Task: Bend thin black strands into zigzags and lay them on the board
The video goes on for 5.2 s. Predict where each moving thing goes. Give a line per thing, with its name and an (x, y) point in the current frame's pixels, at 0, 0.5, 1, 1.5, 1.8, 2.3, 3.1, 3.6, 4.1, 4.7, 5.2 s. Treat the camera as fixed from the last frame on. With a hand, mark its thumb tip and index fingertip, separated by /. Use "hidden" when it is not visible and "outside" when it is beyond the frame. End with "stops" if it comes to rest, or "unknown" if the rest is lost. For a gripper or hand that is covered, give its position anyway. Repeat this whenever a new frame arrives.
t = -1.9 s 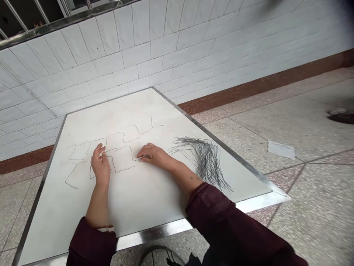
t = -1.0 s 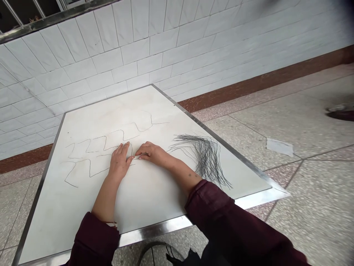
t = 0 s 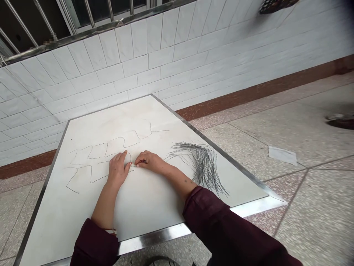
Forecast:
thin black strand: hidden hidden hidden hidden hidden hidden (182, 166) (172, 230) outside outside outside
left hand: (129, 162)/(128, 151) (110, 160)/(110, 150) (136, 211)/(140, 195) (134, 214)/(142, 201) (134, 217)/(143, 205) (133, 218)/(142, 208) (132, 221)/(141, 210) (119, 218)/(123, 204) (122, 251)/(126, 224) outside/(135, 241) outside/(139, 241)
right hand: (138, 165)/(135, 165) (152, 139)/(146, 142) (152, 158)/(147, 158) (155, 192)/(148, 191) (158, 203)/(150, 202) (186, 166)/(183, 165) (184, 166)/(182, 166) (167, 218)/(168, 214) outside/(150, 254) outside/(152, 255) outside/(155, 252)

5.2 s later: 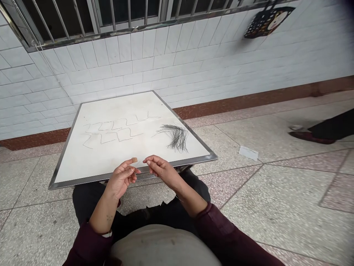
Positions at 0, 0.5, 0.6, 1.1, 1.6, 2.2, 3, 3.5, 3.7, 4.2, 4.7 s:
thin black strand: (142, 166) (145, 157) (143, 161) (142, 168) (141, 167) (140, 168) (134, 170) (133, 172) (133, 171) (132, 163) (128, 165)
left hand: (135, 167)/(136, 159) (122, 163)/(122, 157) (124, 163)/(126, 158) (133, 169)/(135, 160) (133, 169)/(135, 161) (132, 168)/(132, 160) (131, 166)/(130, 159) (128, 164)/(126, 157) (125, 162)/(124, 155) (136, 167)/(135, 161) (132, 166)/(131, 160)
right hand: (147, 161)/(144, 163) (152, 156)/(150, 159) (149, 159)/(147, 162) (146, 162)/(144, 167) (146, 163)/(143, 165) (143, 166)/(143, 169) (137, 176)/(136, 173) (137, 179)/(135, 178) (137, 178)/(138, 181) (140, 171)/(141, 177) (136, 180)/(137, 181)

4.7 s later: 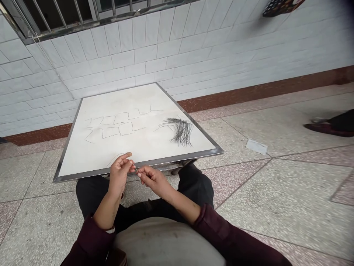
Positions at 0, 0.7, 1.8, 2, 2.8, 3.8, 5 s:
thin black strand: (129, 159) (131, 156) (131, 150) (133, 151) (133, 151) (129, 148) (129, 153)
left hand: (134, 160)/(132, 154) (137, 162)/(134, 152) (138, 164)/(136, 154) (138, 164)/(137, 153) (138, 164)/(138, 154) (141, 164)/(138, 154) (145, 167)/(141, 155)
right hand: (138, 174)/(138, 175) (140, 170)/(137, 173) (140, 174)/(139, 175) (142, 173)/(140, 176) (141, 171)/(139, 173) (147, 162)/(149, 151) (157, 152)/(156, 153)

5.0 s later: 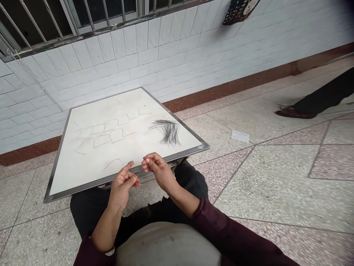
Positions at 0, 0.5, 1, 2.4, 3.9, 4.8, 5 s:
thin black strand: (120, 161) (118, 161) (119, 160) (129, 159) (132, 168) (140, 170) (140, 171)
left hand: (136, 175)/(132, 162) (136, 175)/(131, 162) (137, 174)/(128, 159) (114, 169)/(112, 159) (125, 171)/(125, 158) (129, 180)/(138, 163) (128, 180)/(138, 164)
right hand: (146, 158)/(146, 158) (142, 166)/(140, 166) (138, 171)/(137, 172) (135, 171)/(137, 172) (138, 167)/(135, 167) (141, 170)/(139, 171) (141, 170)/(139, 172)

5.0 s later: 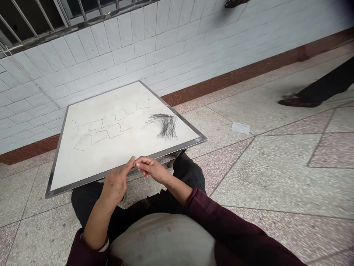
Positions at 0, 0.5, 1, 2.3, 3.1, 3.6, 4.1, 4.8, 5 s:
thin black strand: (136, 165) (137, 162) (136, 161) (120, 156) (125, 157) (129, 160) (130, 168) (130, 168) (131, 165)
left hand: (124, 174)/(134, 158) (128, 168)/(121, 154) (140, 171)/(133, 159) (125, 165)/(119, 156) (126, 164)/(122, 155) (114, 159)/(114, 152) (117, 161)/(116, 152) (115, 159)/(114, 152) (116, 155)/(114, 148)
right hand: (136, 164)/(135, 166) (138, 161)/(136, 162) (140, 158)/(135, 160) (133, 170)/(134, 159) (129, 168)/(132, 168) (132, 168)/(135, 167) (134, 173)/(136, 172) (134, 167)/(133, 168) (133, 165)/(134, 165)

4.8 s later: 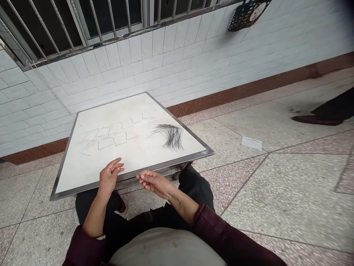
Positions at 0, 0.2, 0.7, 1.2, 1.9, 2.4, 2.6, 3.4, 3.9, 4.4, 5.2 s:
thin black strand: (136, 176) (137, 174) (138, 130) stops
left hand: (121, 166)/(120, 160) (122, 162)/(120, 155) (114, 166)/(114, 161) (117, 168)/(119, 163) (116, 168)/(118, 163) stops
right hand: (140, 176)/(138, 177) (138, 173)/(139, 174) (140, 139)/(142, 140) (140, 132)/(139, 132) (143, 131)/(144, 136) (148, 153)/(148, 158) (148, 152)/(148, 157) (148, 154)/(148, 158) (150, 155)/(150, 159) (150, 157)/(148, 160) (165, 136)/(166, 137)

